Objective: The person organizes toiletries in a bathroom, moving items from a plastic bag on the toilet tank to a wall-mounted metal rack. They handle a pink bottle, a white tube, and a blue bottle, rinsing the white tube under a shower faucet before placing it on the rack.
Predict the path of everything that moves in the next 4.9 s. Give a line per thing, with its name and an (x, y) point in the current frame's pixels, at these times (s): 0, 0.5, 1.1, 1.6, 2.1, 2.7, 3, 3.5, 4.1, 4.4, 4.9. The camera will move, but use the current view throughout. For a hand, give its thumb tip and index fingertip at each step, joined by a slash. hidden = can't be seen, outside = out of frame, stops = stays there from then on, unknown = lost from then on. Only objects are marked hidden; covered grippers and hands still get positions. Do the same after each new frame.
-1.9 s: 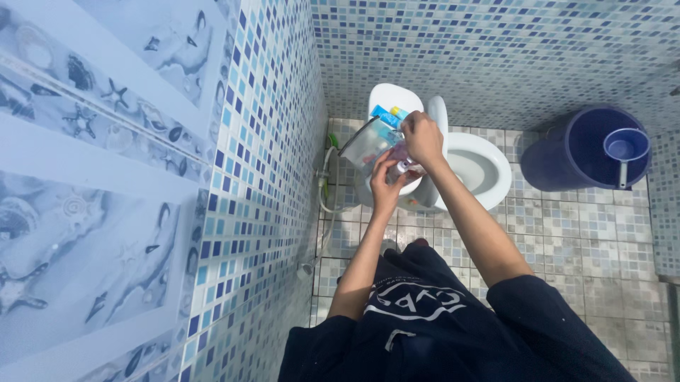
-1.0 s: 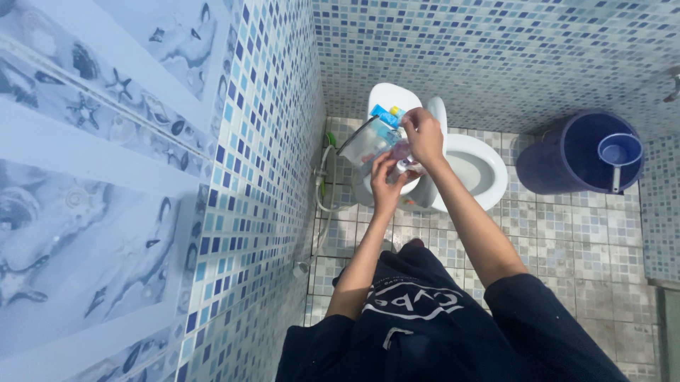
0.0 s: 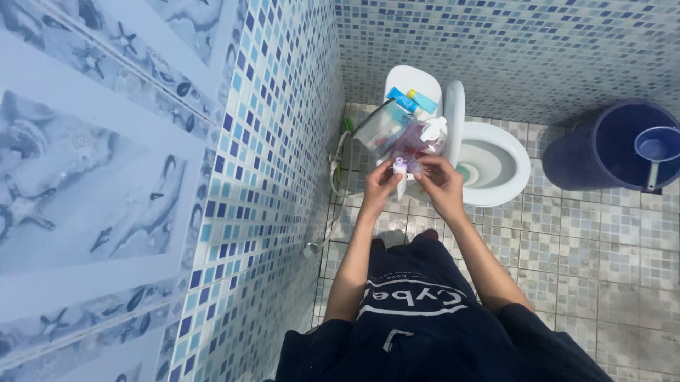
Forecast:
white squeeze tube: (401, 172) (403, 170) (402, 171) (400, 168) (401, 160) (415, 147) stops
small translucent purple cap: (415, 168) (420, 167) (414, 160) (405, 162) (454, 84) (412, 96) (411, 98) stops
left hand: (401, 175)/(399, 158) (406, 180)/(405, 163) (408, 179)/(404, 160) (405, 176)/(401, 155) (406, 166)/(399, 153) (420, 153)/(408, 145) stops
right hand: (416, 175)/(421, 161) (422, 173)/(423, 159) (422, 171)/(410, 157) (416, 173)/(404, 158) (456, 91)/(456, 79) (409, 102)/(413, 93) stops

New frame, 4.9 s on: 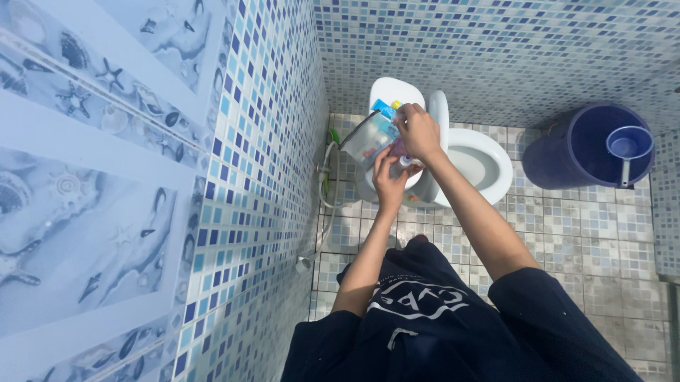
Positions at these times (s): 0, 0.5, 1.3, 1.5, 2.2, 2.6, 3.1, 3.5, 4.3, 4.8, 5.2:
white squeeze tube: (405, 161) (404, 162) (404, 162) (404, 162) (403, 162) (404, 162) (403, 162) (402, 164) (415, 241) (481, 354) outside
small translucent purple cap: (398, 118) (398, 119) (398, 119) (398, 119) (397, 119) (397, 119) (397, 118) (427, 97) (442, 227) (492, 342) outside
left hand: (407, 169)/(397, 161) (406, 170)/(397, 161) (406, 170)/(395, 153) (406, 169)/(397, 159) (405, 170)/(394, 153) (406, 169)/(395, 155) (407, 170)/(396, 157) (407, 168)/(394, 162) (422, 247)/(417, 231) (486, 354)/(480, 348) outside
right hand: (395, 121)/(400, 114) (396, 122)/(399, 115) (396, 122)/(400, 115) (396, 122)/(400, 115) (395, 122)/(399, 117) (394, 122)/(399, 116) (394, 123)/(398, 116) (430, 99)/(431, 91) (448, 233)/(444, 220) (499, 347)/(493, 335) outside

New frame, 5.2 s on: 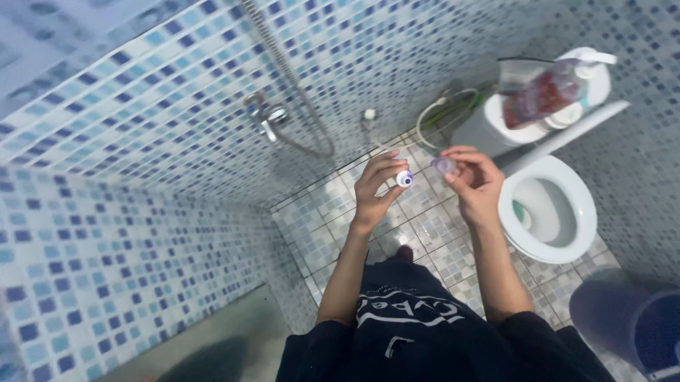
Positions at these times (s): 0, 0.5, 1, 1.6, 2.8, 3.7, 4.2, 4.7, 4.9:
white squeeze tube: (404, 179) (285, 198) (250, 215) (262, 233) (577, 48) (582, 51) (579, 54) (577, 54) (567, 55)
small translucent purple cap: (443, 166) (313, 190) (285, 195) (346, 180) (617, 7) (615, 7) (615, 9) outside (669, 34)
left hand: (409, 185)/(406, 168) (297, 202)/(282, 189) (260, 224)/(249, 202) (277, 243)/(269, 220) (578, 55)/(576, 39) (585, 58)/(581, 43) (583, 61)/(579, 46) (582, 61)/(578, 45) (577, 61)/(575, 46)
right hand: (445, 176)/(454, 156) (316, 200)/(316, 181) (287, 203)/(291, 186) (345, 191)/(358, 175) (615, 10)/(624, 1) (615, 9)/(621, 4) (614, 12)/(621, 5) outside (671, 33)/outside

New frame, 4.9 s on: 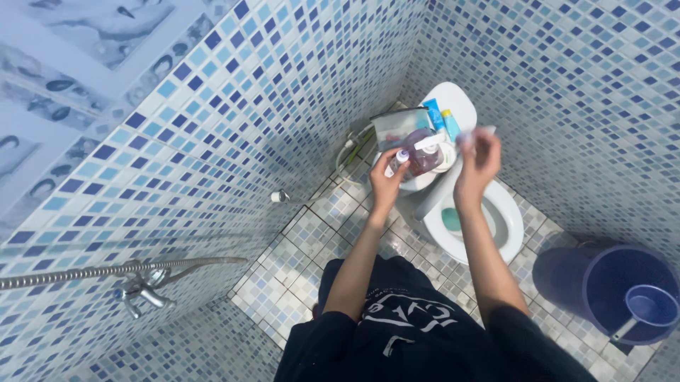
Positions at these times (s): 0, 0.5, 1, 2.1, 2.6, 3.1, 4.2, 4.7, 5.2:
white squeeze tube: (397, 160) (371, 201) (253, 282) (196, 316) (183, 323) (178, 320) (179, 326) (176, 328) (175, 315)
small translucent purple cap: (464, 141) (373, 203) hidden (179, 305) (172, 309) hidden hidden hidden hidden
chrome faucet side handle: (158, 276) (158, 276) (158, 276) (118, 306) (152, 280) stops
left hand: (408, 164)/(401, 151) (375, 209)/(367, 192) (267, 280)/(257, 265) (176, 307)/(185, 300) (179, 298)/(190, 295) (173, 298)/(195, 304) (173, 311)/(192, 306) (170, 317)/(186, 312) (178, 315)/(183, 299)
right hand: (466, 141)/(474, 134) (379, 208)/(368, 194) (226, 294)/(218, 276) (85, 349)/(77, 335) (159, 330)/(165, 317) (162, 315)/(169, 319) (156, 319)/(157, 311) (157, 308)/(157, 307) (162, 303)/(159, 302)

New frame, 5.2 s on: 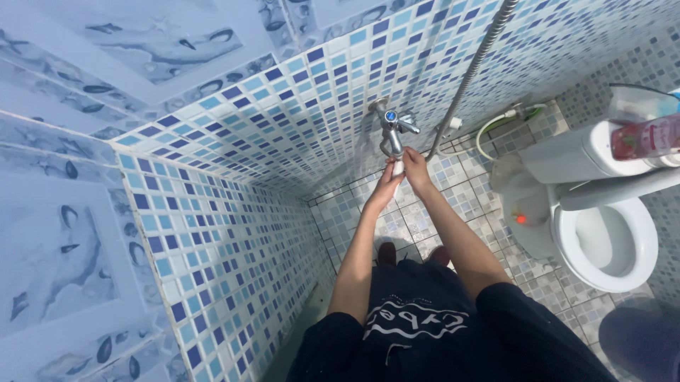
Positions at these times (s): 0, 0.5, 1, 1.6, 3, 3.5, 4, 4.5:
white squeeze tube: (397, 169) (395, 183) (394, 184) (398, 181) (382, 166) (399, 176) stops
left hand: (400, 170)/(400, 161) (391, 161)/(401, 169) (391, 161)/(403, 172) (396, 164)/(399, 161) (375, 164)/(376, 157) (397, 156)/(405, 164) (394, 157)/(404, 162) (392, 159)/(403, 159)
right hand: (401, 151)/(394, 149) (396, 159)/(393, 153) (394, 161)/(396, 155) (418, 126)/(414, 115) (393, 166)/(397, 158) (391, 116)/(387, 107) (390, 118)/(379, 112) (392, 116)/(384, 107)

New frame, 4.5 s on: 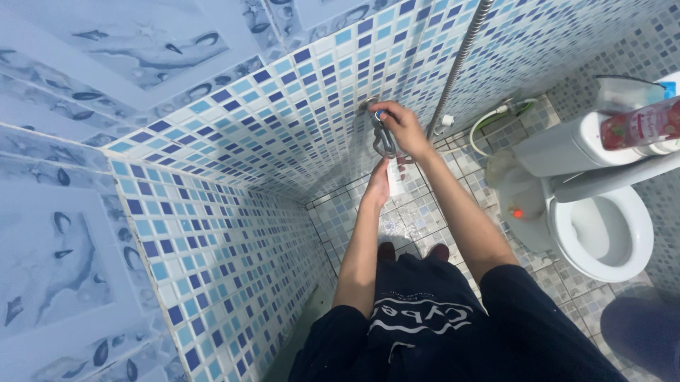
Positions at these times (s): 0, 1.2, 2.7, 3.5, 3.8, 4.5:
white squeeze tube: (393, 177) outside outside outside outside (538, 96)
small translucent purple cap: hidden outside hidden outside outside (585, 84)
left hand: (385, 158)/(397, 158) (582, 129)/(573, 116) outside outside outside (560, 104)/(558, 91)
right hand: (383, 114)/(375, 106) outside outside outside outside (584, 96)/(599, 73)

